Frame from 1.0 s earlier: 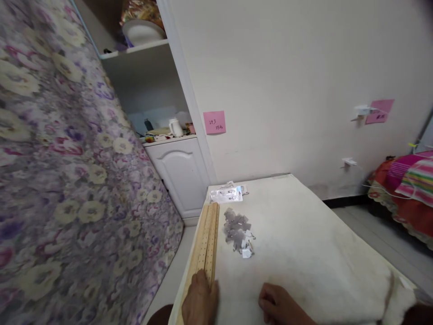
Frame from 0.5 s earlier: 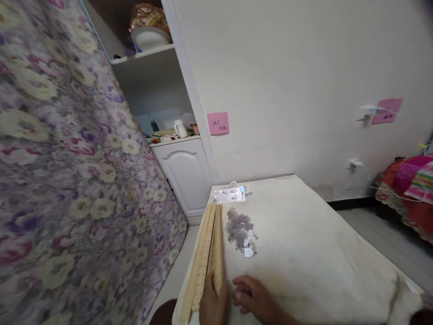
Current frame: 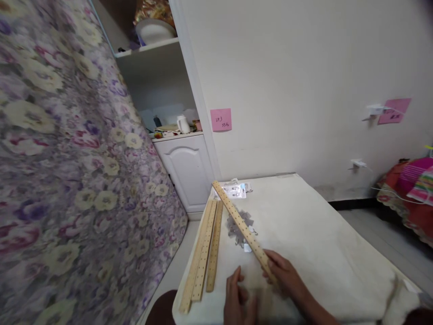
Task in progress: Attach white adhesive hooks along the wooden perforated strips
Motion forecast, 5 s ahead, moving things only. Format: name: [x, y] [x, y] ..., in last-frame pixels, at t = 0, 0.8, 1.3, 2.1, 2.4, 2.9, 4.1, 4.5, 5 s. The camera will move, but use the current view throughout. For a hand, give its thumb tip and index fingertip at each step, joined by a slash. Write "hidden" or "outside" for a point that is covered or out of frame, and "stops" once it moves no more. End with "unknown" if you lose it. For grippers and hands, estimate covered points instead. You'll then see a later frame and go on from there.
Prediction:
perforated wooden strip: [242, 226] [279, 274] [283, 270] [286, 269] [284, 269] [286, 270] [289, 277] stops
white adhesive hook: [247, 247] [247, 247] [247, 247] [247, 247] [247, 247] [247, 247] [247, 247] [247, 246] [237, 259]
left hand: [252, 294]/[240, 269] [230, 277]/[222, 260] [233, 279]/[227, 262] [233, 278]/[230, 260] [231, 280]/[227, 260] [230, 282]/[227, 261] [230, 281]/[225, 261] [231, 282]/[227, 262] [234, 275]/[238, 272]
right hand: [265, 259]/[258, 254] [328, 296]/[318, 286] [325, 276]/[315, 271] [319, 264]/[315, 259] [274, 253]/[273, 253] [264, 256]/[264, 251] [271, 266]/[271, 263] [258, 250]/[256, 250] [247, 268]/[249, 269]

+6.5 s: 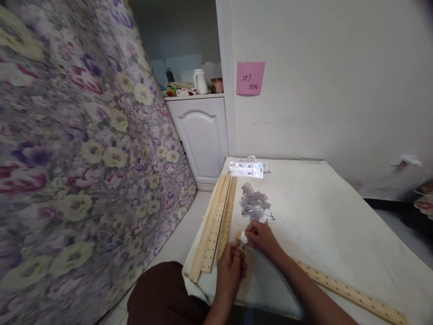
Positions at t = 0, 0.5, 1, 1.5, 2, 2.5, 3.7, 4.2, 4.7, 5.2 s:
left hand: [242, 248]/[242, 246] [241, 248]/[241, 240] [240, 245]/[243, 244] [240, 244]/[242, 239] [241, 244]/[243, 236] stops
right hand: [248, 234]/[249, 235] [247, 229]/[246, 231] [246, 230]/[246, 233] [247, 230]/[246, 233] [247, 230]/[246, 233] [245, 233]/[246, 232] [253, 234]/[250, 229] [308, 278]/[301, 263] [310, 284]/[301, 271] [310, 284]/[302, 270]

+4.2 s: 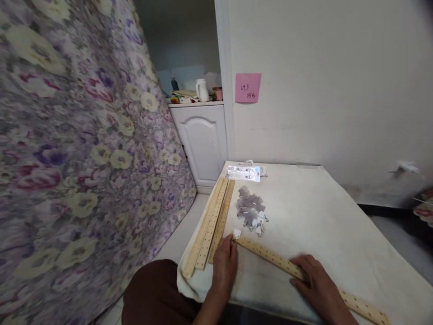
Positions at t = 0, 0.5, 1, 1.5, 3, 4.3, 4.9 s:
perforated wooden strip: [299, 273] [296, 279] [297, 279] [296, 278] [289, 273] stops
left hand: [234, 244]/[235, 235] [234, 243]/[237, 236] [234, 242]/[236, 234] [244, 256]/[240, 237] [234, 244]/[235, 246] stops
right hand: [296, 278]/[291, 264] [297, 284]/[290, 272] [298, 283]/[291, 270] [296, 283]/[291, 270] [241, 238]/[237, 231] stops

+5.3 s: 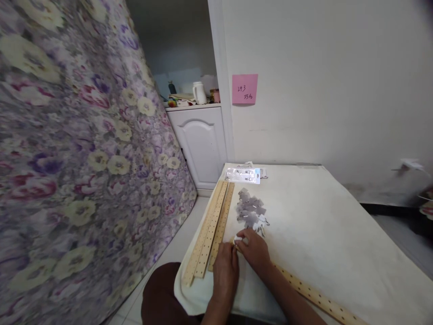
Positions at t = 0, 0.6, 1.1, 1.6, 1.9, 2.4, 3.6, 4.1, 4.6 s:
perforated wooden strip: [292, 280] [292, 280] [292, 280] [293, 281] [292, 280] [281, 272] stops
white adhesive hook: [238, 238] [238, 237] [238, 238] [237, 240] [237, 240] [238, 229] stops
white adhesive hook: hidden hidden hidden hidden hidden hidden [265, 230] [274, 238] [268, 244]
left hand: [234, 248]/[237, 253] [234, 248]/[237, 252] [234, 249]/[237, 252] [234, 250]/[235, 252] [233, 252]/[235, 249] [234, 253]/[234, 248] [233, 252]/[235, 249] [233, 252]/[236, 249] [252, 262]/[256, 261]
right hand: [240, 241]/[238, 238] [238, 240]/[238, 237] [239, 241]/[238, 238] [260, 256]/[257, 249] [288, 283]/[285, 272] [282, 277]/[280, 271] [272, 232]/[271, 234] [284, 236]/[281, 237] [270, 246]/[273, 247]

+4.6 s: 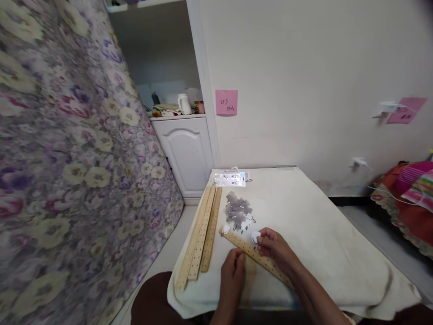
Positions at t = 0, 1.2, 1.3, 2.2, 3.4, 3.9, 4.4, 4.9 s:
white adhesive hook: [255, 237] [238, 238] stops
left hand: [243, 256]/[246, 255] [233, 251]/[234, 246] [235, 250]/[236, 248] stops
right hand: [256, 238]/[259, 239] [243, 235]/[242, 238] [243, 235]/[242, 238] [242, 237]/[241, 239] [241, 241]/[241, 239] [241, 241]/[242, 240] [241, 241]/[242, 239] [242, 240]/[241, 235]

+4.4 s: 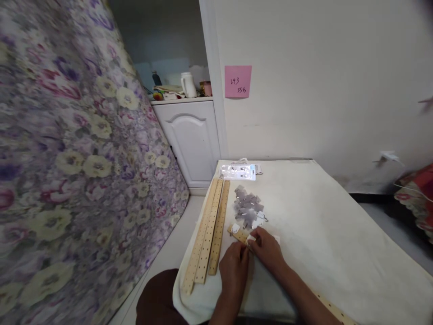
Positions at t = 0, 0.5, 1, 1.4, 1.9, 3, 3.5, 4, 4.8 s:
white adhesive hook: [277, 238] [277, 238] [277, 238] [277, 238] [277, 238] [277, 240] [280, 240] [281, 257] [269, 253]
left hand: [245, 249]/[247, 251] [244, 250]/[246, 252] [245, 249]/[247, 250] [244, 249]/[246, 254] [243, 250]/[246, 253] [244, 261]/[240, 253] [243, 262]/[243, 256] [266, 274]/[264, 264] [264, 264]/[265, 264]
right hand: [252, 241]/[252, 238] [253, 241]/[251, 234] [252, 240]/[252, 238] [252, 240]/[252, 238] [252, 238]/[251, 236] [283, 240]/[281, 239] [286, 241]/[282, 240] [283, 253]/[277, 253] [272, 249]/[268, 248]

